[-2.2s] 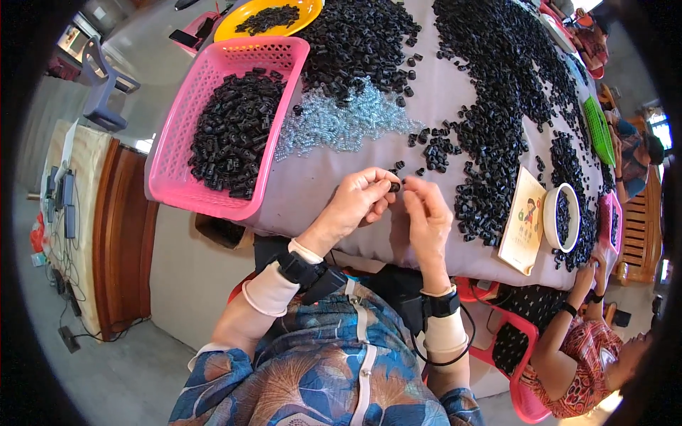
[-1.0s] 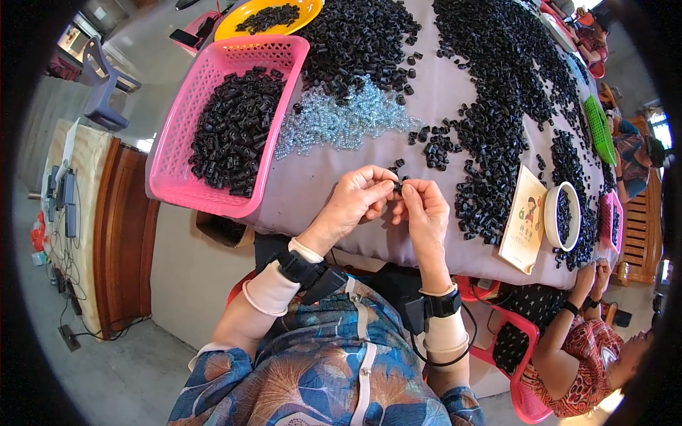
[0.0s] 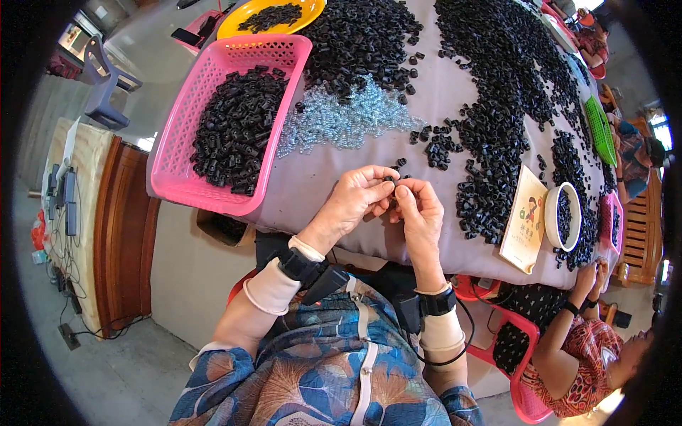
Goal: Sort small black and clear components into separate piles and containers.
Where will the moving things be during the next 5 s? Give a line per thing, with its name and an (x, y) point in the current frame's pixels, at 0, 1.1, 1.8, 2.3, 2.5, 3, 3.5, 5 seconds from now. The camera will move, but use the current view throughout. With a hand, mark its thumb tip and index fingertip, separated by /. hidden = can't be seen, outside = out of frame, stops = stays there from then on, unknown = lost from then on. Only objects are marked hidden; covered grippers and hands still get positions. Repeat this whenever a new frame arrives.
small black plastic component: (393, 184) (391, 195) (392, 190) (398, 194) (399, 193) (391, 199) hidden hidden
left hand: (390, 184)/(396, 177) (384, 191)/(385, 176) (386, 187)/(385, 176) (389, 192)/(388, 179) (388, 189)/(389, 179) (387, 189)/(384, 178) (325, 129)/(326, 122) (426, 154)/(429, 141)
right hand: (398, 188)/(399, 186) (382, 203)/(381, 187) (383, 201)/(382, 182) (386, 200)/(386, 190) (388, 199)/(388, 189) (379, 208)/(384, 184) (413, 185)/(411, 179) (422, 189)/(425, 188)

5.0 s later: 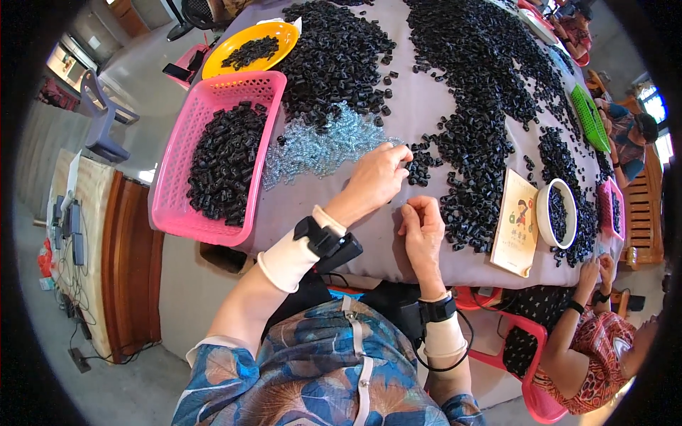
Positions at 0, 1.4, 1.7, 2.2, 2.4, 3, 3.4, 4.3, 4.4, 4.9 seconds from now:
small black plastic component: (404, 163) (378, 214) (373, 212) (375, 213) (373, 212) (373, 203) (374, 207) (371, 206) (372, 206) (367, 205)
left hand: (405, 172)/(407, 159) (376, 218)/(380, 209) (372, 215)/(376, 208) (374, 215)/(379, 210) (372, 213)/(378, 208) (368, 207)/(377, 202) (366, 205)/(371, 199) stops
right hand: (406, 207)/(409, 206) (388, 216)/(387, 211) (383, 221)/(378, 209) (386, 215)/(383, 208) (384, 221)/(378, 210) (396, 204)/(392, 198) (384, 210)/(381, 204) (370, 214)/(376, 208) (370, 214)/(377, 209) (365, 215)/(374, 212)

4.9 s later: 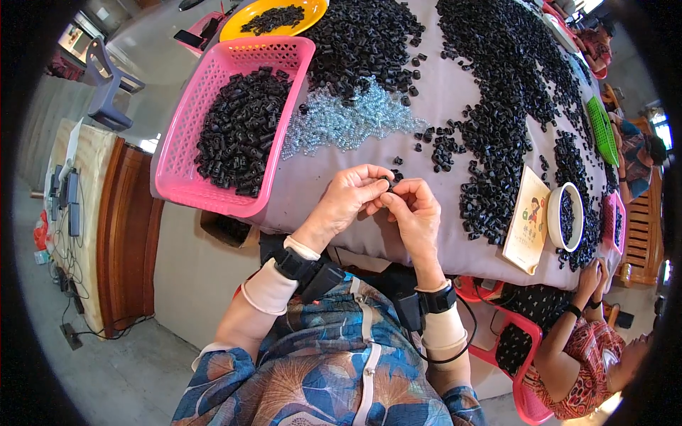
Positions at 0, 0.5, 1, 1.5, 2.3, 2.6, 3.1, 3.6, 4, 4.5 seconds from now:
left hand: (387, 183)/(393, 178) (383, 179)/(391, 176) (384, 179)/(390, 175) (389, 184)/(396, 180) (380, 182)/(381, 172) (382, 184)/(384, 174) (383, 188)/(383, 174) (343, 149)/(344, 143) (315, 115)/(303, 101) (401, 174)/(401, 151)
right hand: (386, 195)/(396, 192) (389, 195)/(396, 194) (389, 192)/(395, 190) (388, 196)/(398, 197) (376, 195)/(379, 176) (380, 199)/(381, 180) (381, 196)/(381, 185) (400, 196)/(399, 182) (433, 186)/(431, 182) (446, 174)/(449, 166)

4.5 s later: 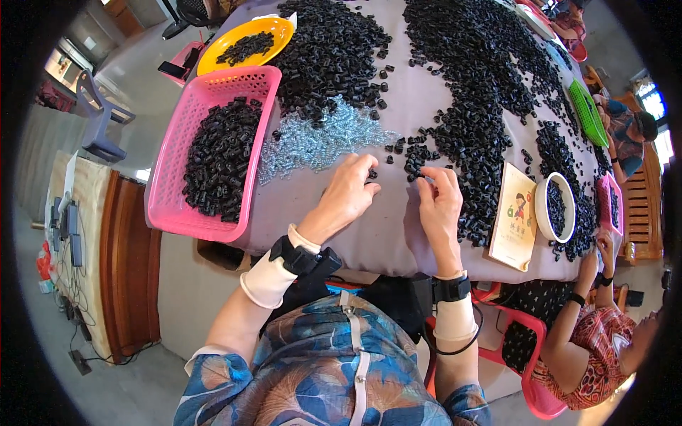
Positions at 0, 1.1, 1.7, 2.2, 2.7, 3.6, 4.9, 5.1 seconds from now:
small black plastic component: hidden hidden hidden hidden hidden (378, 196) (365, 193) (364, 193)
left hand: (378, 187)/(375, 164) (358, 155)/(356, 149) (358, 165)/(358, 165) (359, 173)/(361, 172) (398, 177)/(398, 171) (373, 195)/(380, 189) (355, 191)/(360, 186) (355, 190)/(361, 186)
right hand: (422, 182)/(425, 173) (388, 207)/(386, 201) (390, 204)/(390, 196) (396, 204)/(396, 200) (404, 204)/(404, 200) (388, 211)/(389, 208) (383, 193)/(385, 187) (380, 192)/(380, 187)

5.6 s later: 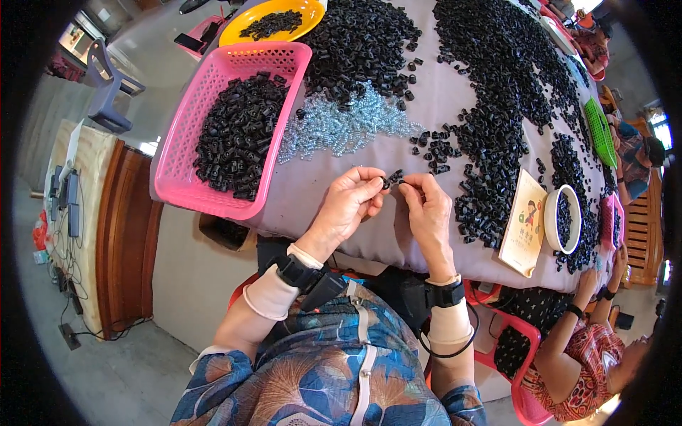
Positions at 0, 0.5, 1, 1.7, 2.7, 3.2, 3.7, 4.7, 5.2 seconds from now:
right hand: (406, 187)/(409, 183) (400, 195)/(402, 187) (393, 197)/(395, 194) (385, 199)/(394, 192) (394, 197)/(396, 198) (390, 196)/(393, 195) (392, 195)/(394, 196) (386, 201)/(393, 189) (380, 202)/(380, 183)

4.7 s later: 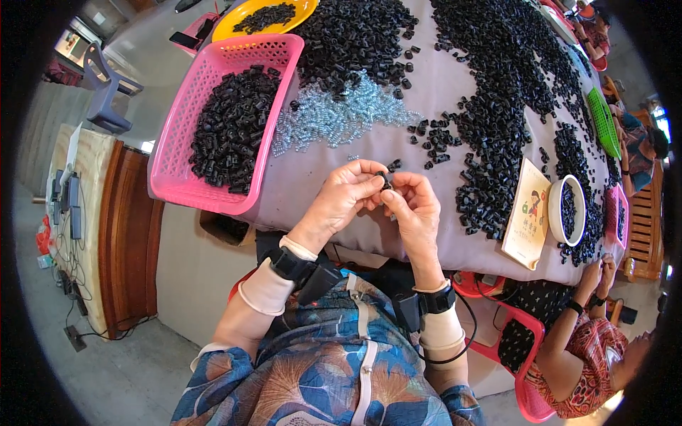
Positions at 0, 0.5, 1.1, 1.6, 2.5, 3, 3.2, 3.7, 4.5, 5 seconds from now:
small black plastic component: hidden hidden hidden hidden (428, 164) (428, 164) (428, 164) (428, 164) (431, 161) (405, 179)
left hand: (380, 178)/(384, 171) (379, 178)/(379, 169) (383, 182)/(382, 167) (305, 126)/(300, 119) (354, 165)/(354, 160) (371, 183)/(372, 183) (371, 180)/(373, 183) (364, 154)/(365, 139) (426, 163)/(428, 157) (406, 188)/(411, 174)
right hand: (383, 191)/(391, 179) (377, 193)/(377, 173) (380, 189)/(379, 178) (400, 178)/(390, 172) (379, 183)/(378, 180) (376, 184)/(374, 189) (377, 185)/(376, 190) (434, 184)/(435, 182) (441, 185)/(442, 183) (420, 192)/(424, 186)

